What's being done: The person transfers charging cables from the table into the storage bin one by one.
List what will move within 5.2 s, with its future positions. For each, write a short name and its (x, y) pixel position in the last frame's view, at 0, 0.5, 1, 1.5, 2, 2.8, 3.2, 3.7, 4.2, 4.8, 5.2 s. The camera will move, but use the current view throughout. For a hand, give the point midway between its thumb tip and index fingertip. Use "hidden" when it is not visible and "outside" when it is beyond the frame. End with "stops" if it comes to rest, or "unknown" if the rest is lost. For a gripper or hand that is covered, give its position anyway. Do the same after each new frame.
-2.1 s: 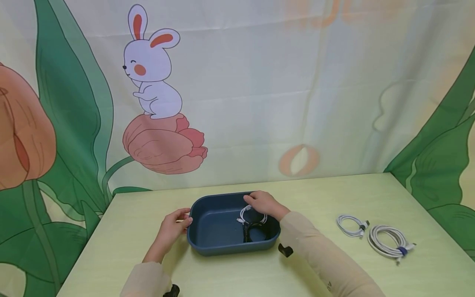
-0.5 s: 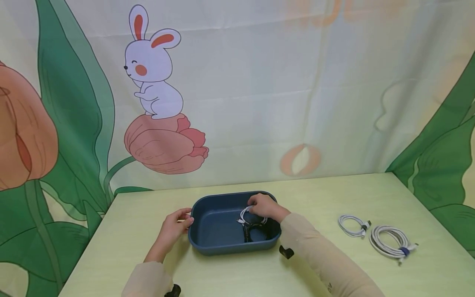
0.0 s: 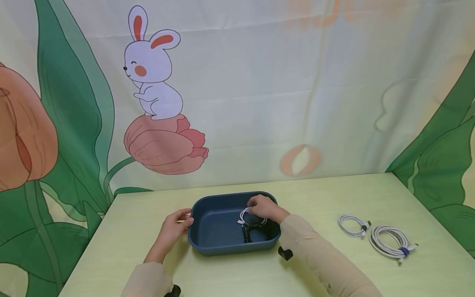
right hand: (241, 202) (242, 202) (242, 200) (244, 197) (246, 194) (255, 189) (261, 187) (269, 186) (277, 187) (286, 186) (292, 184)

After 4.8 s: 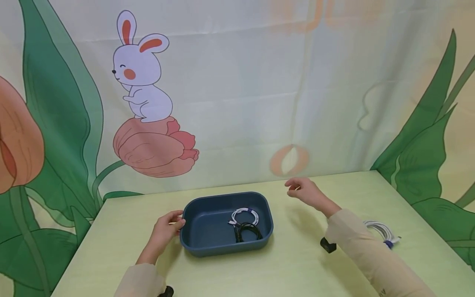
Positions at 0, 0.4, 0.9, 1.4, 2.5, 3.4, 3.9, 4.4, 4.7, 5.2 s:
right hand: (276, 184) (282, 183) (286, 185) (292, 187) (305, 188) (316, 192) (320, 196) (323, 201) (324, 202) (323, 207)

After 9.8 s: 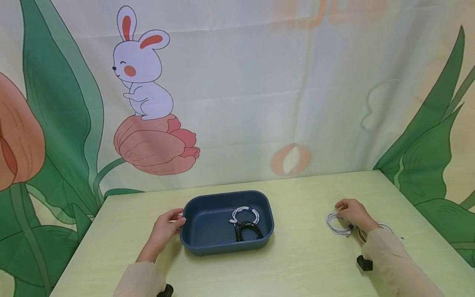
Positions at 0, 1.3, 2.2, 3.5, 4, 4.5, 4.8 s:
white coiled cable with black strap: (341, 224) (340, 224) (341, 225) (339, 224) (336, 220) (334, 216) (331, 214)

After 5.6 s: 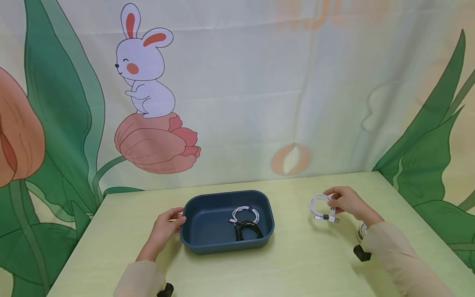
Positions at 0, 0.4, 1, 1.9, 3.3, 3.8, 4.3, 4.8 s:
white coiled cable with black strap: (323, 207) (318, 205) (312, 204) (297, 203) (276, 205) (270, 207) (263, 208) (256, 210)
right hand: (310, 193) (306, 190) (300, 190) (287, 189) (268, 191) (263, 192) (257, 193) (251, 196)

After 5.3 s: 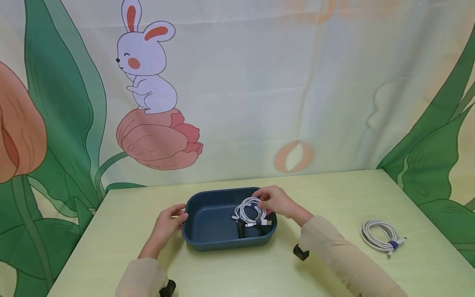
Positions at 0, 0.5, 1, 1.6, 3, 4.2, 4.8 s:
white coiled cable with black strap: (253, 211) (248, 214) (243, 216) (239, 220) (230, 227) (225, 230) (222, 231)
right hand: (248, 196) (243, 198) (239, 201) (236, 204) (227, 211) (223, 214) (222, 215)

